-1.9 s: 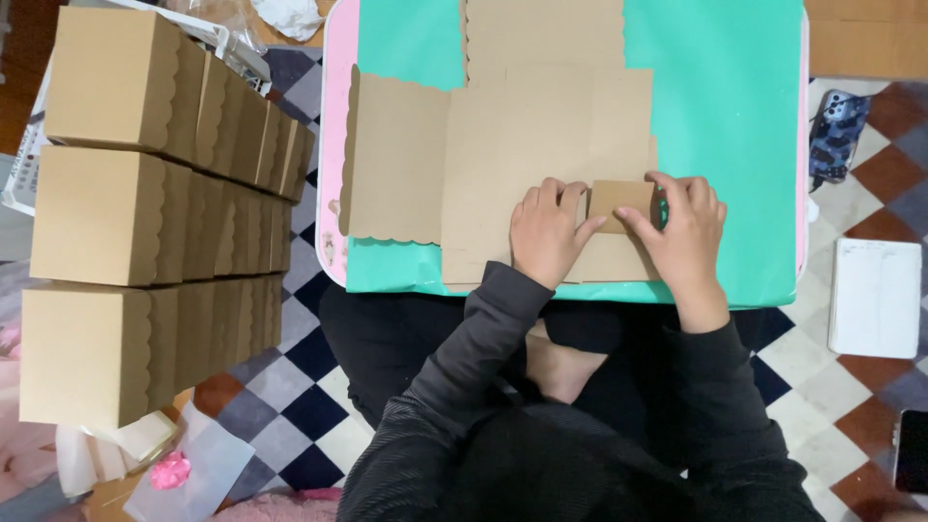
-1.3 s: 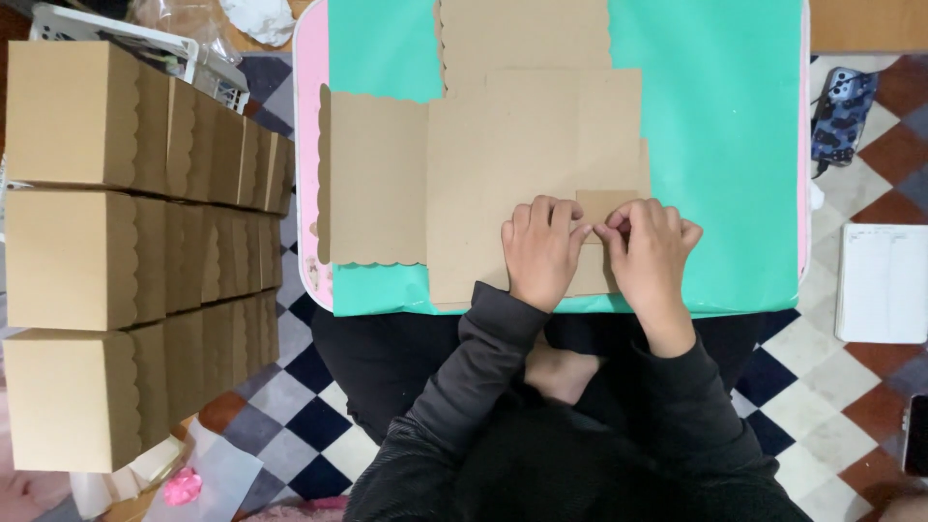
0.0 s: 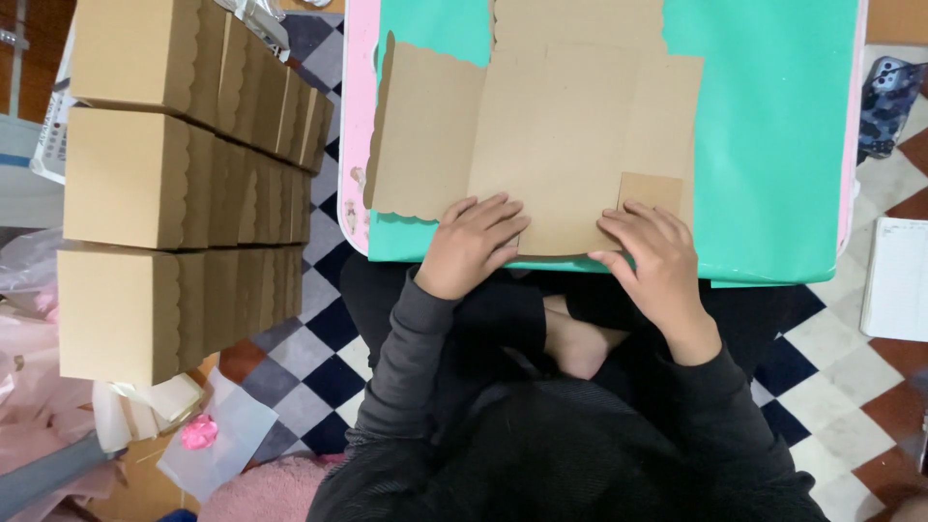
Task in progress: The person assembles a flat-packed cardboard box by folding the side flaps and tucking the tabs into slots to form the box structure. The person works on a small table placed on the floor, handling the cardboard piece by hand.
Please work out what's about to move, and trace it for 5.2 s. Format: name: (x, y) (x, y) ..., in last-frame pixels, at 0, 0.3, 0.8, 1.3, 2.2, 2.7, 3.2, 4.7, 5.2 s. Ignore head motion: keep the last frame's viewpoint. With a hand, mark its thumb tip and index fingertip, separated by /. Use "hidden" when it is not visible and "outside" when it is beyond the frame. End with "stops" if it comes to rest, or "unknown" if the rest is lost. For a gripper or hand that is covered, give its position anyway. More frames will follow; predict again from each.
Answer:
scalloped brown cardboard box blank: (539, 145) (537, 141) (536, 137) (532, 135) (537, 134) (532, 150) (618, 167) (639, 161) (673, 201)
left hand: (517, 252)/(529, 218) (545, 225)/(526, 213) (549, 187)/(518, 164) (597, 246)/(586, 195) (536, 270)/(542, 200) (431, 203)/(448, 182) (519, 232)/(533, 209) (595, 273)/(603, 203) (600, 274)/(635, 240)
right hand: (591, 251)/(600, 217) (596, 218)/(617, 202) (600, 180)/(633, 163) (593, 212)/(636, 160) (592, 230)/(594, 208) (534, 250)/(529, 217) (592, 233)/(585, 222) (609, 258)/(629, 219) (682, 261)/(677, 257)

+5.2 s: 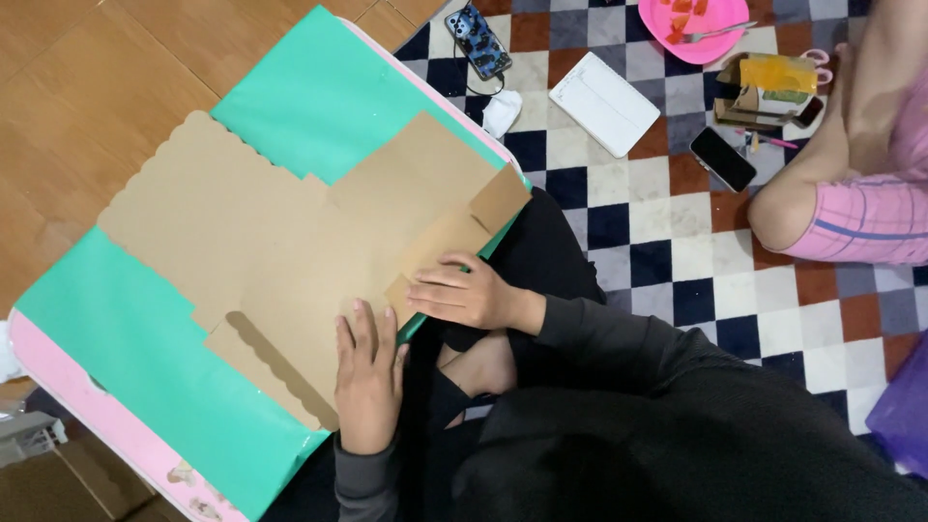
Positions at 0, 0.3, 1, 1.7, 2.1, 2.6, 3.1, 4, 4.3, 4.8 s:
scalloped brown cardboard box blank: (376, 268) (460, 247) (313, 271) (309, 266) (310, 266) (317, 258) stops
left hand: (402, 345)/(389, 308) (430, 342)/(454, 303) (319, 377)/(328, 363) (330, 394)/(303, 386) (297, 384)/(282, 392) (306, 377)/(264, 373) (309, 422)/(268, 415) (267, 409)/(226, 418) (262, 406)/(239, 407) (269, 403)/(238, 407)
right hand: (416, 301)/(411, 301) (509, 291)/(482, 292) (364, 319)/(358, 313) (341, 365)/(335, 347) (327, 345)/(334, 326) (311, 377)/(315, 357) (314, 379)/(315, 362) (289, 406)/(308, 365) (289, 408)/(308, 365) (292, 395)/(310, 377)

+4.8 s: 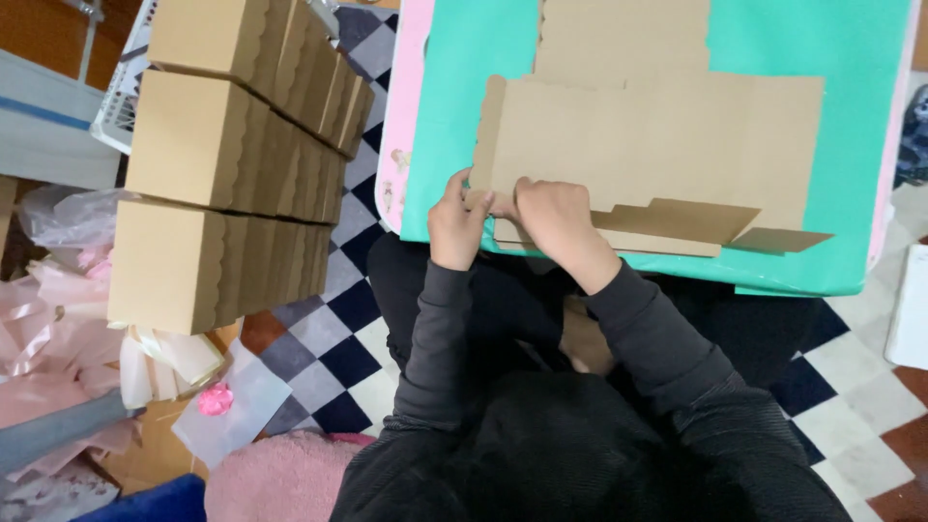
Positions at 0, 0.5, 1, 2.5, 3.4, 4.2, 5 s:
scalloped brown cardboard box blank: (648, 155) (631, 151) (668, 139) (705, 148) (693, 165) (694, 168) (670, 157)
left hand: (489, 194)/(468, 171) (465, 127)/(456, 90) (649, 208)/(615, 137) (691, 300)/(708, 238) (664, 314)/(715, 261) (680, 316)/(705, 253) (667, 310)/(683, 220)
right hand: (510, 207)/(532, 211) (700, 281)/(746, 244) (608, 258)/(635, 226) (710, 273)/(702, 279) (711, 274)/(692, 283) (755, 255)/(787, 246) (656, 261)/(685, 219)

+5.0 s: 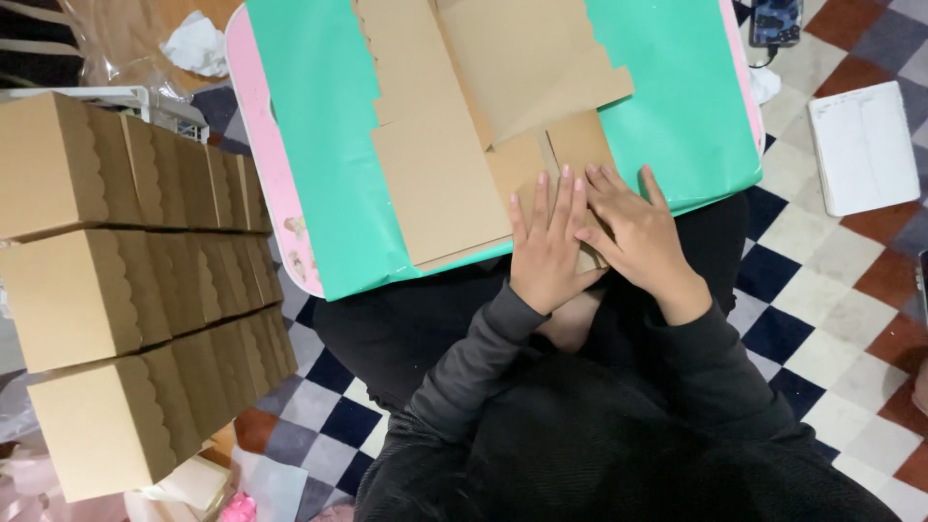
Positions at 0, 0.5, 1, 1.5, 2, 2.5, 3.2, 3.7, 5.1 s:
scalloped brown cardboard box blank: (541, 128) (539, 127) (537, 125) (538, 124) (538, 127) (524, 138) (511, 163) (502, 157) (510, 154)
left hand: (604, 266)/(576, 182) (580, 265)/(577, 185) (574, 256)/(577, 184) (578, 263)/(576, 183) (580, 264)/(576, 185) (581, 277)/(565, 197) (549, 208)/(454, 156) (563, 201)/(511, 143) (563, 196)/(539, 148)
right hand: (567, 231)/(578, 180) (603, 117)/(609, 120) (595, 122)/(612, 129) (599, 144)/(624, 152) (615, 181)/(642, 193) (624, 147)/(645, 129) (558, 146)/(592, 100) (529, 173)/(537, 119) (572, 146)/(585, 142)

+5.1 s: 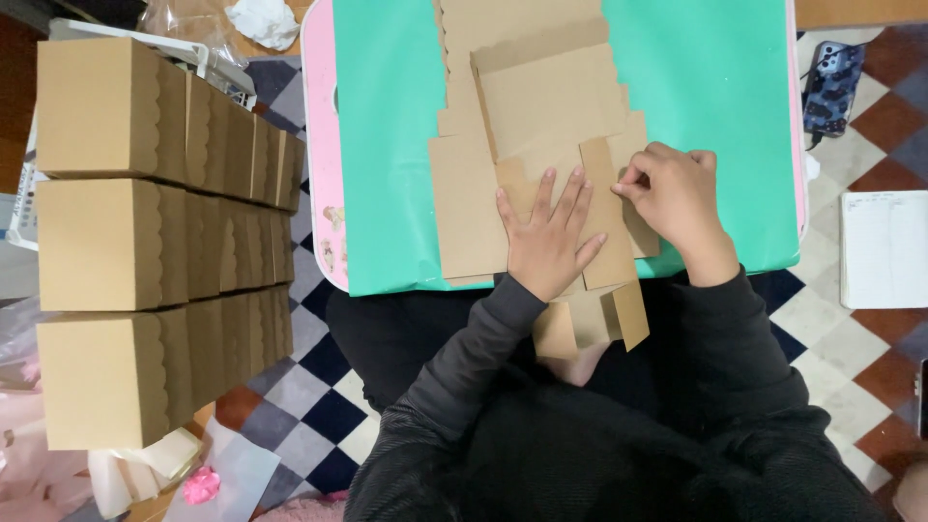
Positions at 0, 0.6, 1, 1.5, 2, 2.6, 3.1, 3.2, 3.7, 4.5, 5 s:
scalloped brown cardboard box blank: (558, 184) (563, 230) (558, 234) (554, 236) (555, 238) (551, 237) (548, 236) (549, 237) (552, 238) (550, 234) (553, 230)
left hand: (605, 235)/(589, 185) (567, 227)/(519, 157) (586, 192)/(533, 140) (581, 200)/(536, 150) (575, 195)/(539, 147) (580, 172)/(574, 135) (580, 172)/(572, 136) (580, 172)/(572, 135) (580, 173)/(573, 135) (601, 154)/(572, 95) (603, 156)/(569, 92)
right hand: (619, 189)/(634, 187) (582, 174)/(630, 142) (566, 178)/(630, 139) (581, 156)/(617, 132) (582, 146)/(587, 129) (602, 121)/(604, 108) (594, 116)/(604, 115) (596, 128)/(606, 127) (600, 180)/(610, 179) (595, 88)/(617, 89) (576, 70)/(579, 90)

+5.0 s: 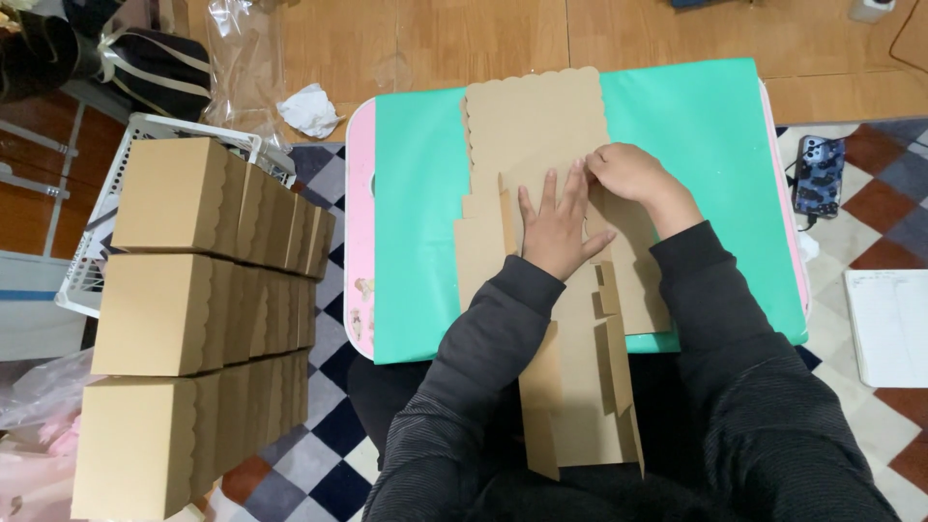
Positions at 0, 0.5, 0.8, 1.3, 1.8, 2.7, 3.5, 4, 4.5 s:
scalloped brown cardboard box blank: (570, 300) (567, 301) (569, 297) (568, 300) (569, 298) (573, 281) (564, 275) stops
left hand: (614, 235)/(581, 179) (615, 236)/(581, 184) (613, 235)/(581, 183) (613, 236)/(582, 183) (610, 230)/(561, 171) (551, 287)/(535, 244) (528, 326)/(526, 293) (506, 309)/(484, 270) (521, 419)/(506, 396)
right hand: (586, 161)/(589, 177) (599, 173)/(608, 170) (603, 180)/(611, 179) (598, 163)/(609, 167) (571, 172)/(592, 159) (618, 201)/(627, 181) (631, 332)/(617, 285) (639, 318)/(650, 266) (680, 399)/(689, 367)

